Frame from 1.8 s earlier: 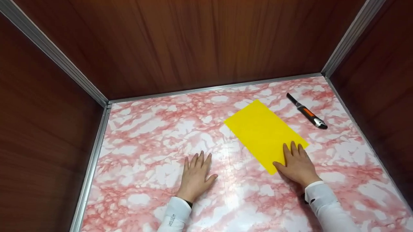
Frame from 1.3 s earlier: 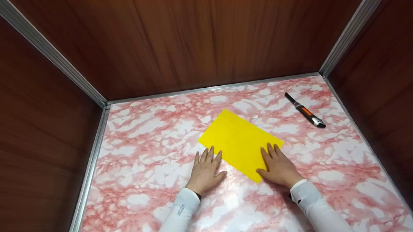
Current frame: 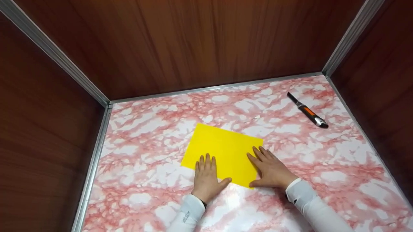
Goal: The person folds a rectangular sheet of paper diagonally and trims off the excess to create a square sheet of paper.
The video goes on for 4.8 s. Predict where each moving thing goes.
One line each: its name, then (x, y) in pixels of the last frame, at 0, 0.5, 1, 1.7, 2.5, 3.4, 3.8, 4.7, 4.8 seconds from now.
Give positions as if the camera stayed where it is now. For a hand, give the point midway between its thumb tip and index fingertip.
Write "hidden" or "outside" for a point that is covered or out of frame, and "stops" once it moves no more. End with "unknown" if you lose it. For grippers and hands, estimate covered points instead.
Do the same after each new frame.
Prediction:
yellow sheet of paper: (223, 154) (223, 153) (222, 153) (222, 150) (219, 148) stops

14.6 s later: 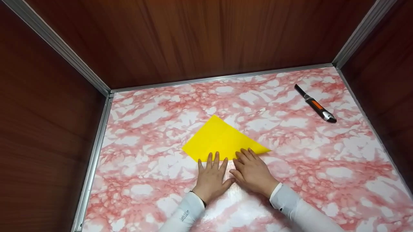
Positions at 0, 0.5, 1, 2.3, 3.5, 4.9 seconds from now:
yellow sheet of paper: (220, 141) (220, 141) (220, 141) hidden (220, 142) (229, 136)
right hand: (236, 163) (241, 162) (250, 160) (273, 159) unknown

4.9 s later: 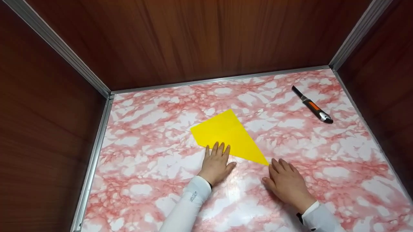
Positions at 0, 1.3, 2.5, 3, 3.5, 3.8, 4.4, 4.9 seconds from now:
yellow sheet of paper: (227, 137) (236, 144) (236, 139) (237, 124) (240, 120) (241, 122) (241, 125) (244, 132)
left hand: (236, 152) (225, 148) (215, 134) (213, 121) (213, 121) (214, 124) (214, 127) (214, 130)
right hand: (269, 171) (256, 148) (258, 143) (258, 115) (262, 112) (263, 114) (264, 114) (265, 118)

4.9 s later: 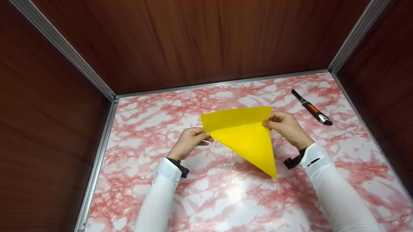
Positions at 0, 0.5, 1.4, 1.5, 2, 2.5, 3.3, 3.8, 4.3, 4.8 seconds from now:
yellow sheet of paper: (244, 132) (248, 141) (243, 143) (243, 144) (239, 143) (238, 143) (237, 147) stops
left hand: (215, 131) (213, 128) (215, 128) (214, 128) (214, 127) (214, 126) (224, 135) stops
right hand: (265, 119) (266, 119) (261, 121) (261, 121) (259, 122) (259, 127) (250, 128) (247, 130) (247, 131) (249, 136)

